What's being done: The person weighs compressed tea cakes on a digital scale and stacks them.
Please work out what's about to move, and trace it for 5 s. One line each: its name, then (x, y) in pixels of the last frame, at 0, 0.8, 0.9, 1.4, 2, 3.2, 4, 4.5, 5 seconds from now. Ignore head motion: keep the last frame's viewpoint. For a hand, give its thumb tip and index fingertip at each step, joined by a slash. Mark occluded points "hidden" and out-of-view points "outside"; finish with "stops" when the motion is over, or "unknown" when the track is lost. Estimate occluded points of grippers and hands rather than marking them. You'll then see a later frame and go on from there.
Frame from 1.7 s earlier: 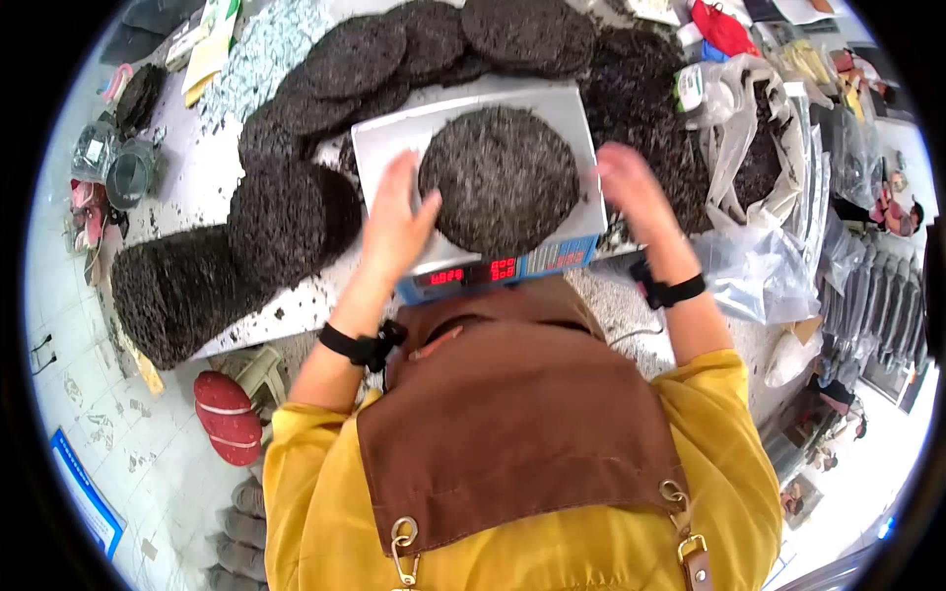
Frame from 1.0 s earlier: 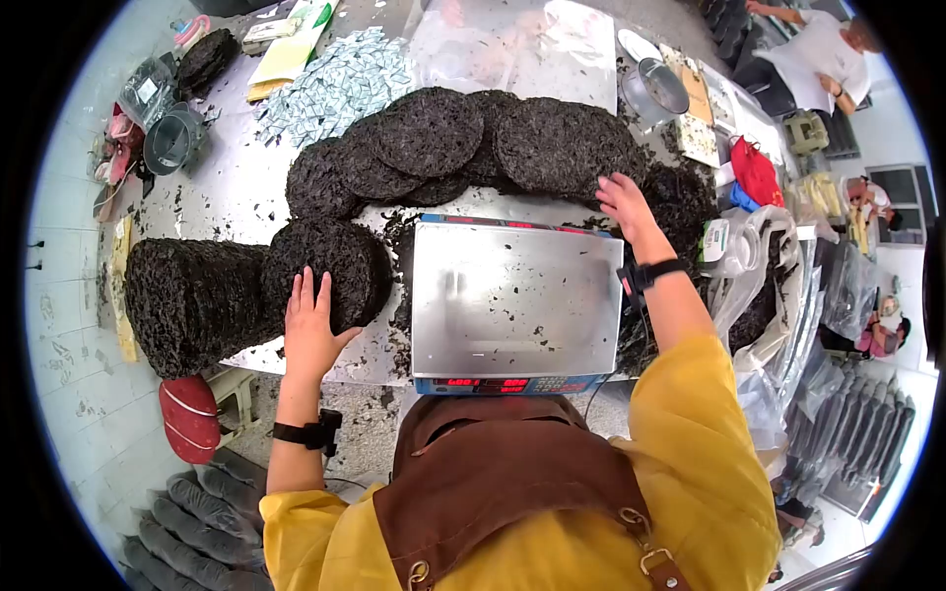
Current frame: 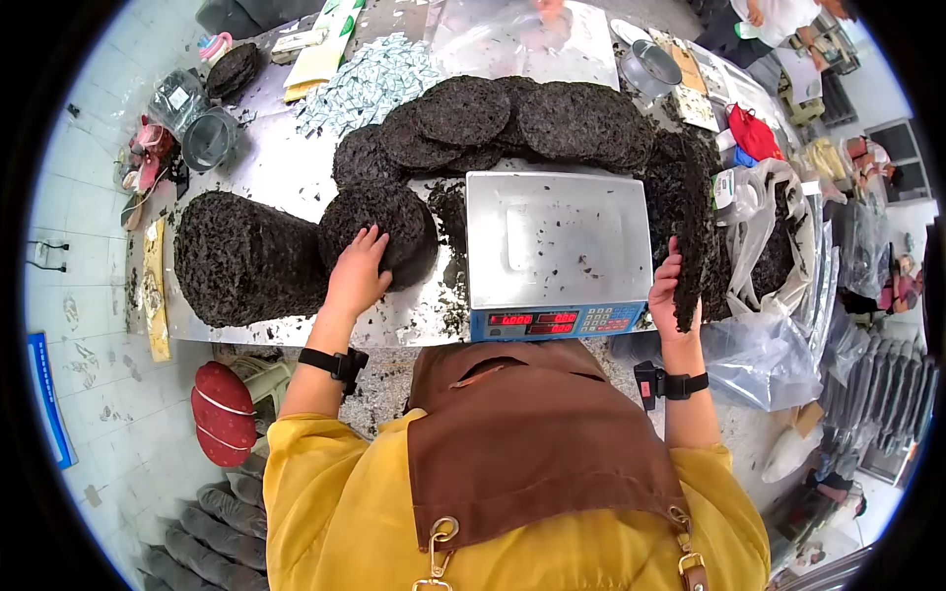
dark round tea cake: (377, 233) (561, 240) (560, 238) (560, 238) (614, 223) (619, 130) hidden hidden hidden
dark round tea cake: hidden hidden hidden hidden (412, 214) (591, 224) (644, 192) (686, 98) (617, 117)
left hand: (384, 268)/(384, 229) (482, 231)/(492, 226) (448, 232)/(451, 223) (430, 181)/(419, 153) (459, 261)/(453, 216) (558, 276)/(592, 235) (533, 270)/(541, 218) (471, 270)/(455, 229) (462, 325)/(435, 286)
right hand: (688, 262)/(674, 238) (622, 239)/(632, 223) (644, 245)/(655, 231) (754, 188)/(750, 172) (647, 236)/(636, 222) (667, 258)/(665, 248) (687, 204)/(676, 195) (703, 131)/(694, 121) (581, 111)/(573, 107)

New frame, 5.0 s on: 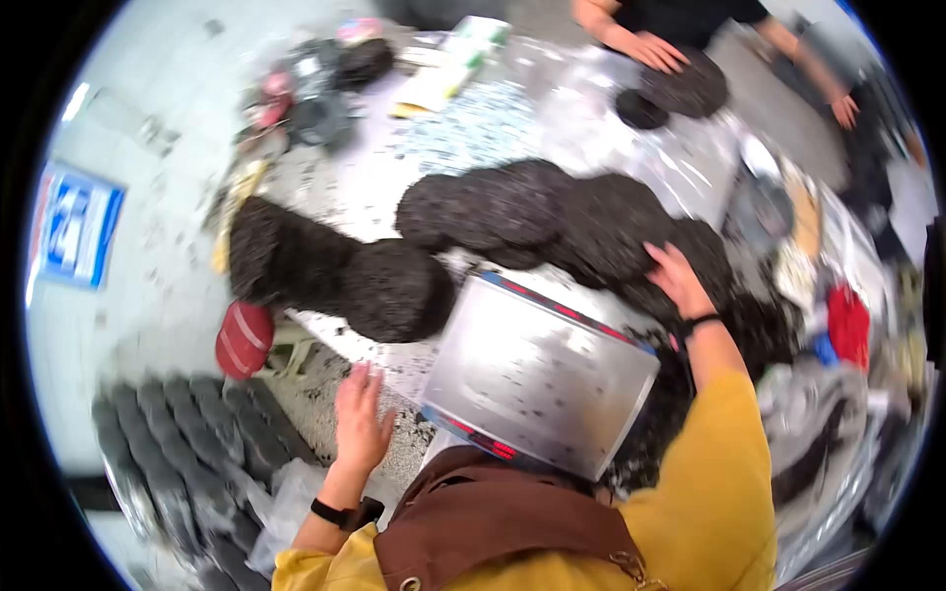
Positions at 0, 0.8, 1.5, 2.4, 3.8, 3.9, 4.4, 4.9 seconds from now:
dark round tea cake: (689, 263) (682, 276) (676, 289) stops
dark round tea cake: (395, 290) (395, 290) (395, 290) (395, 290) (574, 394) (566, 393) hidden hidden
dark round tea cake: hidden hidden hidden hidden (396, 292) (392, 293) (544, 432) (554, 408)
left hand: (391, 408)/(379, 370) (241, 347)/(219, 318) (392, 345)/(398, 296) (393, 338)/(404, 293) (376, 327)/(394, 293) (365, 305)/(377, 279) (411, 412)/(423, 396) (387, 333)/(400, 288)
right hand: (648, 244)/(647, 234) (515, 408)/(533, 382) outside/(474, 576) (532, 565)/(547, 545) (611, 432)/(625, 428) (609, 447)/(634, 443) (543, 505)/(566, 476) (564, 502)/(600, 488)

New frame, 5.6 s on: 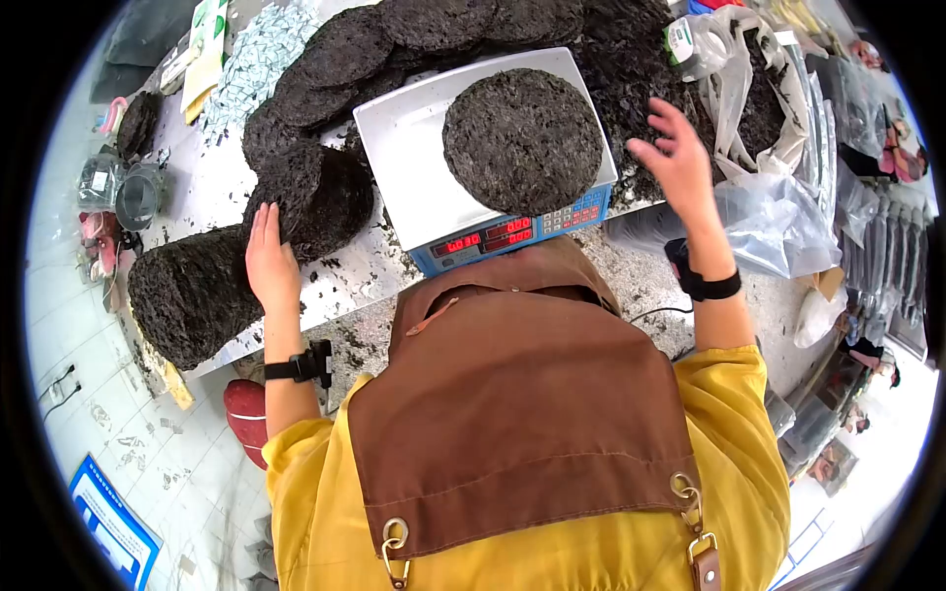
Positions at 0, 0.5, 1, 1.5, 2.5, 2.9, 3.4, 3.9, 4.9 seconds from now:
dark round tea cake: (522, 140) (576, 126) (545, 180) (545, 180) outside stops
dark round tea cake: (296, 199) (426, 101) (534, 73) (442, 70) (376, 190) (474, 119) (465, 143) hidden hidden
dark round tea cake: hidden hidden hidden hidden hidden (285, 197) (222, 202) (454, 138) (421, 157)
left hand: (279, 243)/(275, 201) (338, 140)/(336, 133) (389, 96)/(390, 71) (391, 88)/(393, 83) (341, 214)/(327, 206) (348, 194)/(307, 161) (218, 232)/(216, 213) (441, 209)/(429, 142) (431, 238)/(428, 185)
right hand: (629, 143)/(650, 100) (634, 142)/(634, 126) (641, 100)/(635, 73) (642, 109)/(655, 93) (577, 6)/(585, 3) (524, 99)/(514, 74) (557, 140)/(559, 103) (626, 170)/(630, 131) (484, 134)/(486, 104)

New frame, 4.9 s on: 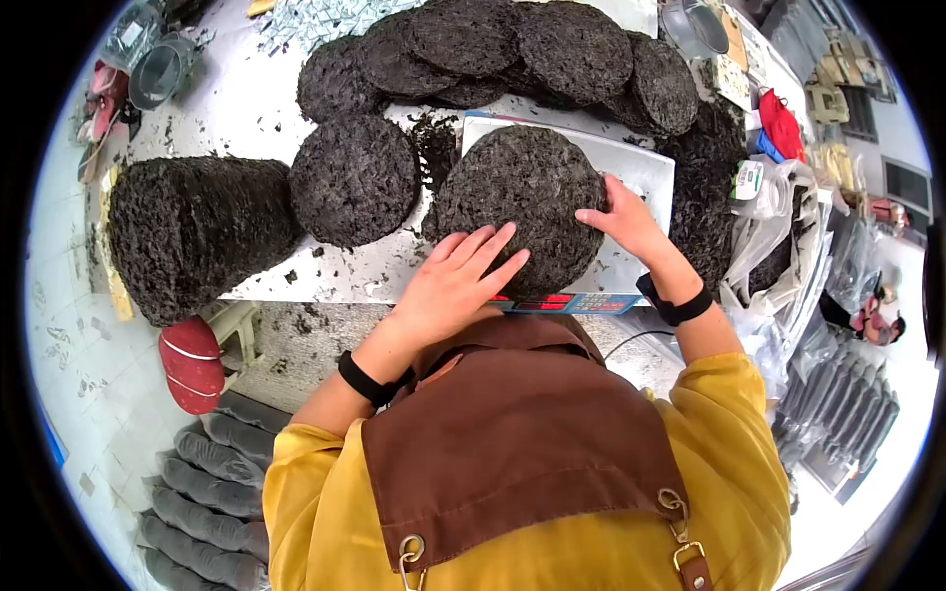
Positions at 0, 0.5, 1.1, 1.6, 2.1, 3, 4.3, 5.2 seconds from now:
dark round tea cake: (520, 210) (525, 214) (489, 145) (434, 29) (434, 29) (434, 29) hidden hidden
dark round tea cake: (353, 179) (353, 179) (353, 179) (353, 179) (418, 165) (743, 239) (498, 48) (496, 39)
dark round tea cake: hidden hidden hidden hidden hidden (365, 178) (365, 178) (631, 190)
left hand: (500, 296)/(525, 250) (558, 241)/(564, 185) (476, 199)/(446, 136) (379, 235)/(366, 169) (315, 209)/(331, 172) (514, 288)/(543, 239) (383, 236)/(366, 170) (392, 246)/(375, 184)
right hand: (581, 212)/(589, 179) (599, 195)/(614, 177) (547, 169)/(547, 146) (501, 56)/(516, 51) (505, 213)/(491, 170) (689, 292)/(721, 267) (559, 54)/(572, 49) (612, 267)/(638, 227)

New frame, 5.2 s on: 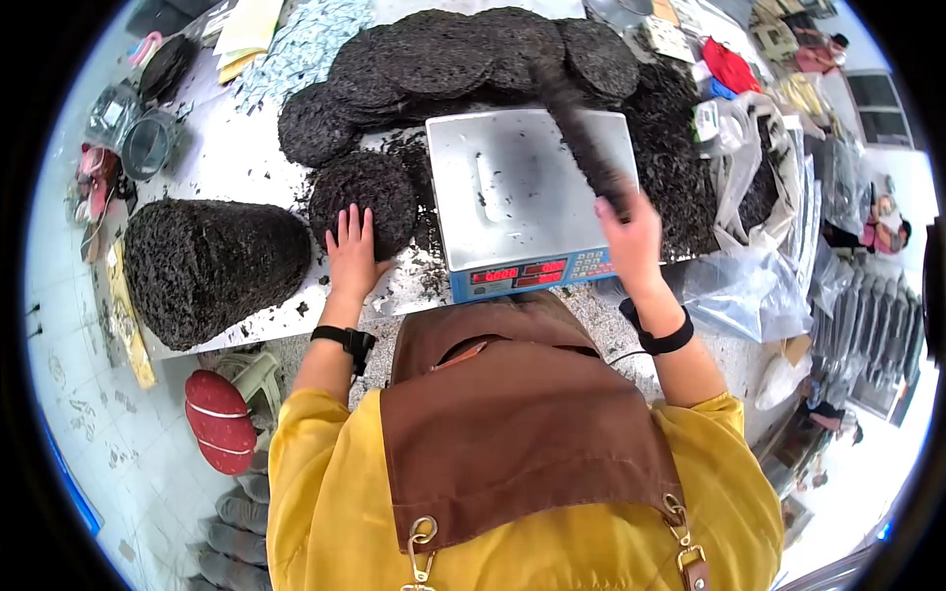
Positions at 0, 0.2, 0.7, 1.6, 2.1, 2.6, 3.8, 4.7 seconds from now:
dark round tea cake: (581, 140) (559, 181) hidden hidden hidden hidden hidden hidden
dark round tea cake: (362, 204) (364, 202) (573, 194) (557, 176) (557, 177) (553, 170) (526, 151) (474, 90)
dark round tea cake: hidden hidden (363, 201) (363, 201) (363, 201) (363, 201) (363, 201) (371, 155)
left hand: (388, 256)/(362, 199) (376, 255)/(368, 203) (490, 227)/(492, 198) (364, 164)/(332, 134) (557, 220)/(564, 171) (581, 217)/(582, 161) (458, 233)/(460, 186) (316, 206)/(324, 190)
right hand: (581, 206)/(593, 165) (560, 281)/(569, 225) (629, 209)/(618, 177) (712, 146)/(712, 132) (610, 185)/(614, 165) (589, 178)/(613, 150) (577, 165)/(575, 149) (473, 128)/(461, 109)

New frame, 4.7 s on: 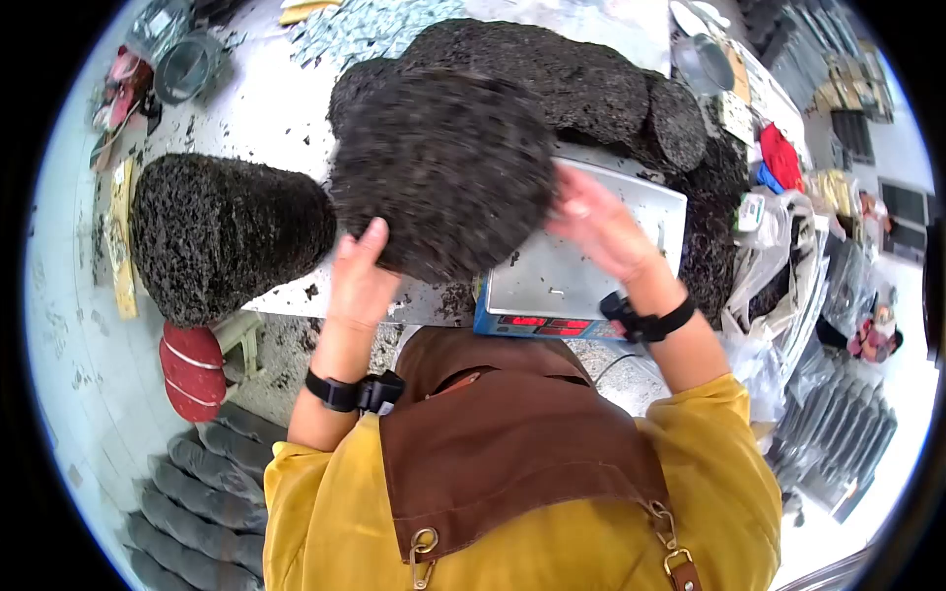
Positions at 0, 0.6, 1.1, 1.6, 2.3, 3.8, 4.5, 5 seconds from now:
dark round tea cake: (562, 132) (539, 83) (539, 83) hidden hidden hidden hidden hidden
dark round tea cake: (443, 174) (662, 252) hidden hidden hidden hidden hidden hidden
dark round tea cake: hidden (408, 204) (600, 247) (615, 279) (591, 246) (657, 109) stops
dark round tea cake: hidden hidden (411, 202) (411, 202) (411, 202) (546, 233) (719, 240) hidden
dark round tea cake: hidden hidden hidden hidden hidden (429, 208) (474, 194) (598, 260)
left hand: (373, 217)/(381, 196) (394, 244)/(408, 199) (539, 235)/(550, 227) (417, 234)/(414, 167) (598, 279)/(620, 235) (439, 212)/(421, 165) (424, 196)/(424, 183) (395, 216)/(387, 190)
right hand: (569, 194)/(554, 159) (670, 316)/(680, 300) (621, 316)/(620, 284) (754, 322)/(782, 297) (637, 262)/(652, 242) (674, 256)/(640, 246) (736, 308)/(745, 292) (667, 318)/(692, 288)

